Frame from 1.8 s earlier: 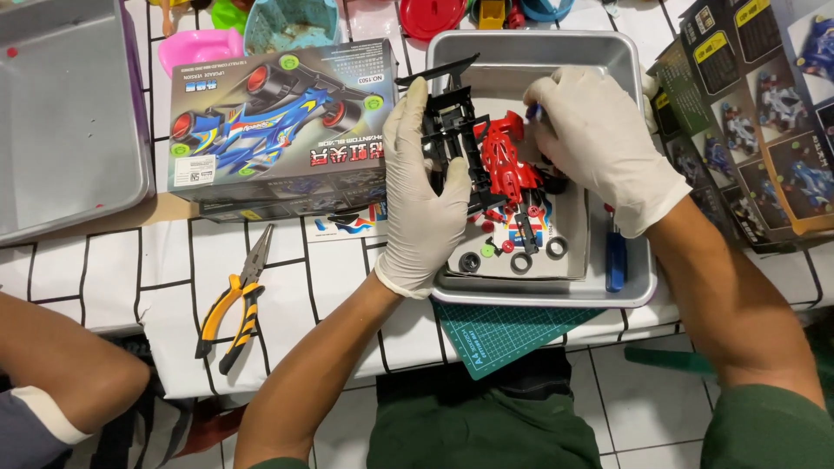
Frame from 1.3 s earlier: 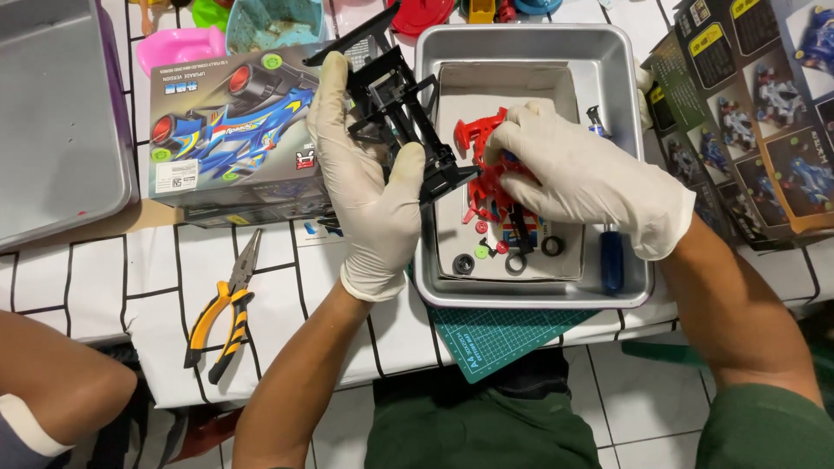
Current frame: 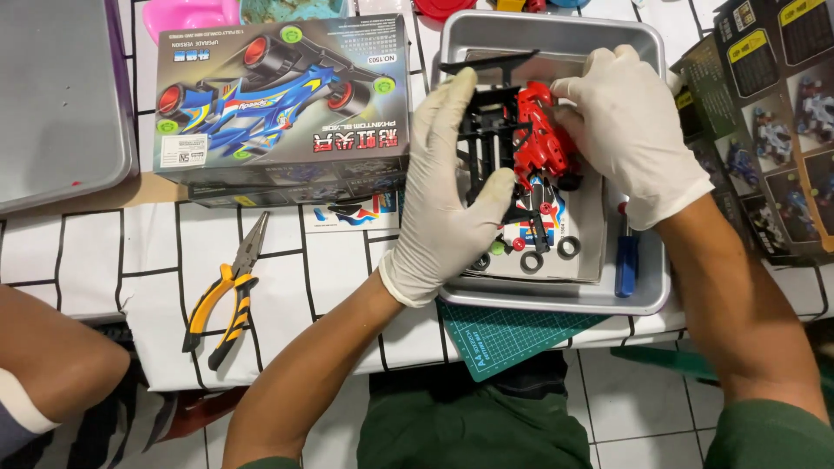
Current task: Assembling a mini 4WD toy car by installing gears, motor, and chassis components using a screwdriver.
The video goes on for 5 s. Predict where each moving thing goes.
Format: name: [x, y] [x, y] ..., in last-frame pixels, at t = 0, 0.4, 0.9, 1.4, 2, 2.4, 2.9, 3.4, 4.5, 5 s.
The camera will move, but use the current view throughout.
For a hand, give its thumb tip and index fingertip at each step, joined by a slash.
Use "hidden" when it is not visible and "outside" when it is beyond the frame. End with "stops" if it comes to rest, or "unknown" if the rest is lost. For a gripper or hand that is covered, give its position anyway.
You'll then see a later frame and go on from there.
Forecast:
black car chassis: [490, 141] [513, 178] [527, 202] [517, 218] [498, 238] stops
small silver and blue motor: hidden hidden hidden hidden hidden [574, 114] [561, 145] [555, 149] [538, 159] [560, 119]
left hand: [502, 171]/[467, 77] [523, 185]/[511, 107] [531, 195]/[520, 140] [495, 181]/[502, 146] [521, 167]/[527, 155] [516, 150]/[516, 151] [513, 154]/[512, 148] [510, 151]/[508, 146] [506, 158]/[509, 159] [509, 153]/[508, 139]
right hand: [562, 110]/[557, 87] [569, 101]/[582, 93] [569, 92]/[575, 85] [541, 127]/[541, 118] [529, 149]/[525, 147] [555, 123]/[549, 99] [539, 159]/[529, 129] [541, 155]/[537, 125] [529, 158]/[524, 131] [552, 128]/[552, 82]

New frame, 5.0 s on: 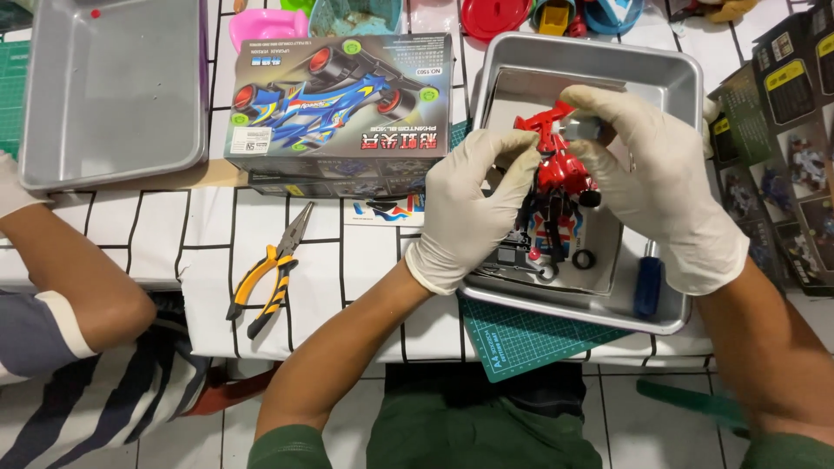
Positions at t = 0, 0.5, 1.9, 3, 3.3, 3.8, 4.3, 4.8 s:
black car chassis: [513, 241] [513, 241] [544, 179] [530, 196] stops
small silver and blue motor: [582, 129] hidden [633, 87] [538, 144] [537, 141] [536, 142] [541, 146] [541, 148]
left hand: [532, 155]/[532, 142] [512, 147]/[521, 130] [529, 173]/[540, 122] [529, 161]/[531, 125] [522, 149]/[529, 120] [518, 153]/[514, 122] [520, 149]/[525, 138] [518, 152]/[519, 140]
right hand: [575, 137]/[577, 94] [535, 183]/[534, 164] [627, 96]/[628, 63] [543, 153]/[556, 147] [541, 156]/[549, 146] [544, 150]/[551, 142] [545, 159]/[553, 127] [546, 153]/[552, 134]

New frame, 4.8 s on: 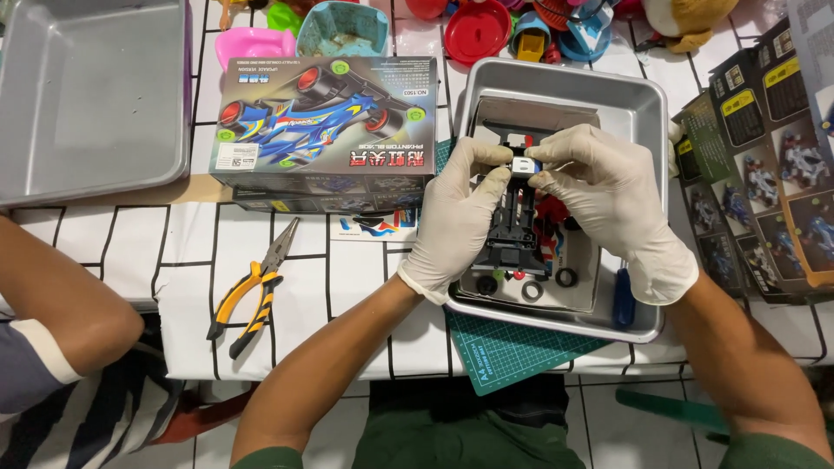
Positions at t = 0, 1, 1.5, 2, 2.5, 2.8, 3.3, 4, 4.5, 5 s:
black car chassis: [515, 212] [513, 212] [514, 201] [516, 202] [517, 197] [512, 190] [523, 183] [485, 166] [445, 146] [438, 148]
red car body shell: [551, 210] [551, 210] [551, 210] [551, 210] [551, 210] [551, 210] [551, 210] [539, 170] [537, 163] [537, 163]
small silver and blue motor: [525, 165] [519, 165] [520, 161] [522, 164] [526, 162] [523, 167] [529, 174] [486, 149] [434, 122] [434, 120]
left hand: [504, 168]/[505, 158] [501, 169]/[509, 152] [503, 163]/[509, 146] [514, 168]/[515, 154] [513, 167]/[509, 124] [515, 174]/[466, 82] [530, 177]/[470, 87] [486, 150]/[449, 104] [424, 128]/[398, 88] [421, 125]/[395, 87]
right hand: [530, 170]/[535, 152] [531, 172]/[534, 154] [544, 174]/[544, 140] [534, 164]/[539, 154] [552, 162]/[567, 144] [541, 168]/[549, 155] [550, 168]/[582, 151] [553, 183]/[558, 152] [510, 234]/[497, 214] [514, 221]/[505, 206]

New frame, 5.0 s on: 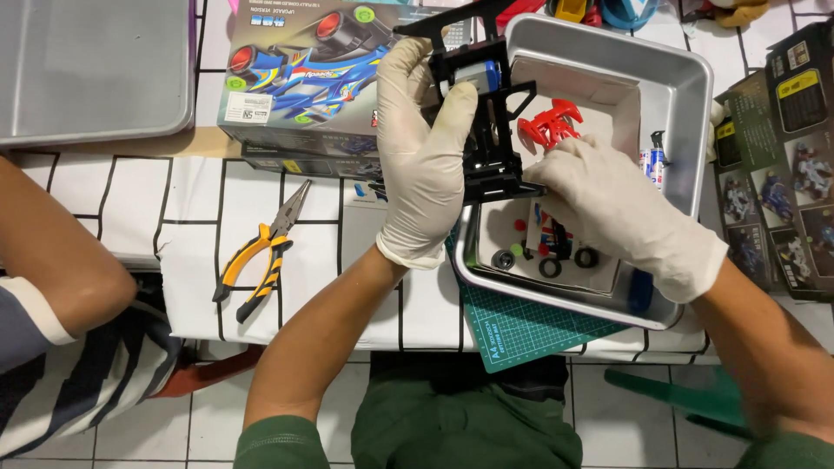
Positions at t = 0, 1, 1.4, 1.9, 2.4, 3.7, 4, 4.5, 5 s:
black car chassis: [480, 111] [549, 173] [544, 202] [527, 226] stops
small silver and blue motor: [477, 78] [564, 146] [557, 164] hidden hidden hidden hidden hidden hidden
small green gear: [516, 249] [641, 112] [596, 136] [575, 159] [577, 164] [572, 164] [572, 157] [559, 140] hidden
thin metal axle: hidden [661, 81] hidden hidden hidden hidden hidden [577, 144] [576, 143]
left hand: [463, 84]/[435, 37] [555, 151]/[541, 108] [562, 164]/[552, 145] [570, 164]/[578, 152] [574, 162]/[581, 164] [572, 164]/[572, 176] [579, 174]/[595, 141] [567, 152]/[579, 130] [543, 143]/[550, 91]
right hand: [539, 199]/[531, 182] [639, 119]/[660, 117] [600, 138]/[611, 135] [576, 164]/[587, 153] [609, 161]/[612, 141] [599, 164]/[609, 154] [592, 160]/[602, 146] [590, 144]/[596, 142] [589, 142]/[594, 141]

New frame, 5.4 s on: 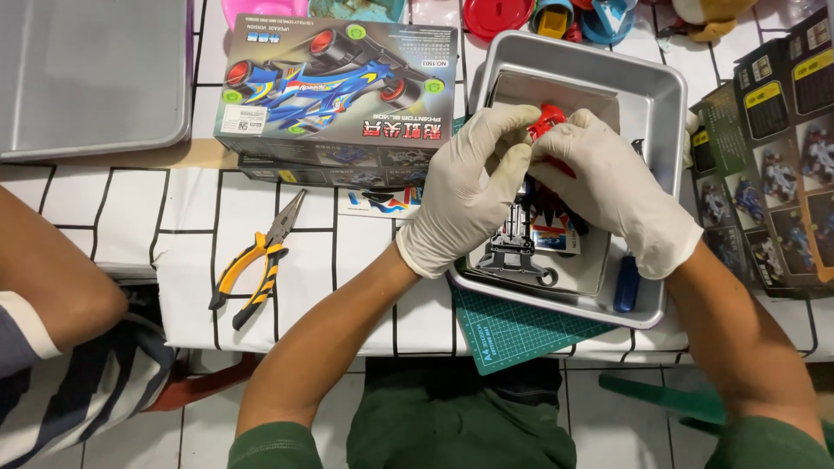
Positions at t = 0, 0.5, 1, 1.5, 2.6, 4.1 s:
black car chassis: [512, 232] [512, 232] [512, 232] [550, 196] [529, 180] [547, 175]
small silver and blue motor: hidden hidden hidden [581, 158] [548, 149] [560, 149]
small green gear: hidden hidden hidden [574, 113] [527, 143] [530, 140]
thin metal axle: hidden hidden hidden [589, 120] hidden [554, 136]
left hand: [522, 136]/[537, 110] [534, 136]/[549, 119] [536, 140]/[552, 119] [536, 155]/[517, 87] [527, 149]/[537, 116] [523, 132]/[519, 122]
right hand: [535, 169]/[532, 161] [541, 171]/[541, 166] [540, 170]/[539, 165] [591, 128]/[600, 129] [574, 139]/[570, 136] [584, 132]/[594, 111]

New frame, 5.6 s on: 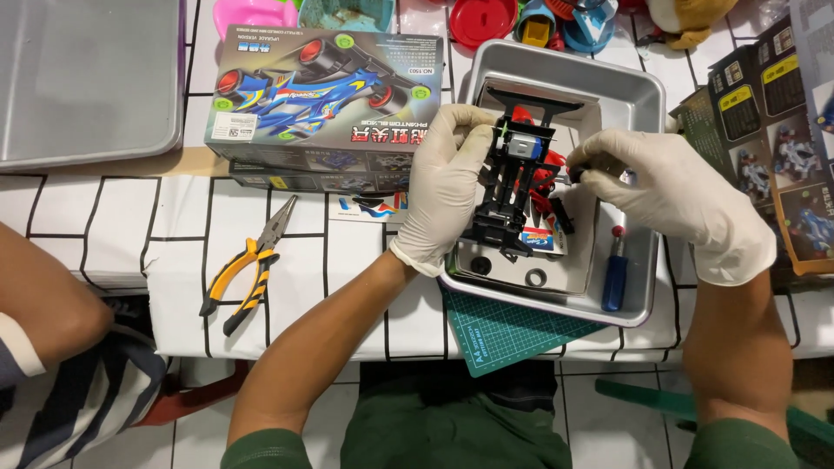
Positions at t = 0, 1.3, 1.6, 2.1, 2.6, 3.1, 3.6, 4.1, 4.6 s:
black car chassis: [512, 172] [513, 175] [510, 174] [516, 180] [517, 181] [525, 178] [497, 150] [480, 137] [488, 143]
red car body shell: [543, 167] [543, 167] [543, 167] [543, 167] [543, 167] [543, 167] [539, 174] [527, 238] [529, 239]
small silver and blue motor: [524, 146] [523, 148] [524, 147] [529, 154] [530, 156] [536, 153] [504, 119] [487, 105] [493, 109]
small green gear: [502, 135] [503, 134] [503, 135] [509, 137] [510, 136] [515, 139] [477, 107] [459, 96] [465, 101]
thin metal axle: [519, 134] [518, 135] [517, 134] [527, 139] [526, 139] [529, 139] [491, 107] [473, 93] [480, 98]
black wheel: [577, 172] [566, 176] [575, 168] [562, 147] [567, 149] [573, 144] [539, 108] [521, 89] [528, 95]
left hand: [486, 126]/[493, 119] [487, 130]/[491, 125] [486, 129]/[491, 124] [491, 133]/[497, 127] [493, 136]/[498, 136] [498, 134]/[502, 131] [474, 116]/[459, 92] [458, 110]/[440, 79] [465, 118]/[454, 78]
right hand: [589, 177]/[575, 166] [560, 189]/[585, 175] [589, 181]/[593, 159] [565, 163]/[571, 134] [563, 164]/[573, 139] [568, 158]/[578, 130] [560, 182]/[554, 153] [575, 240]/[554, 229] [556, 186]/[545, 162]

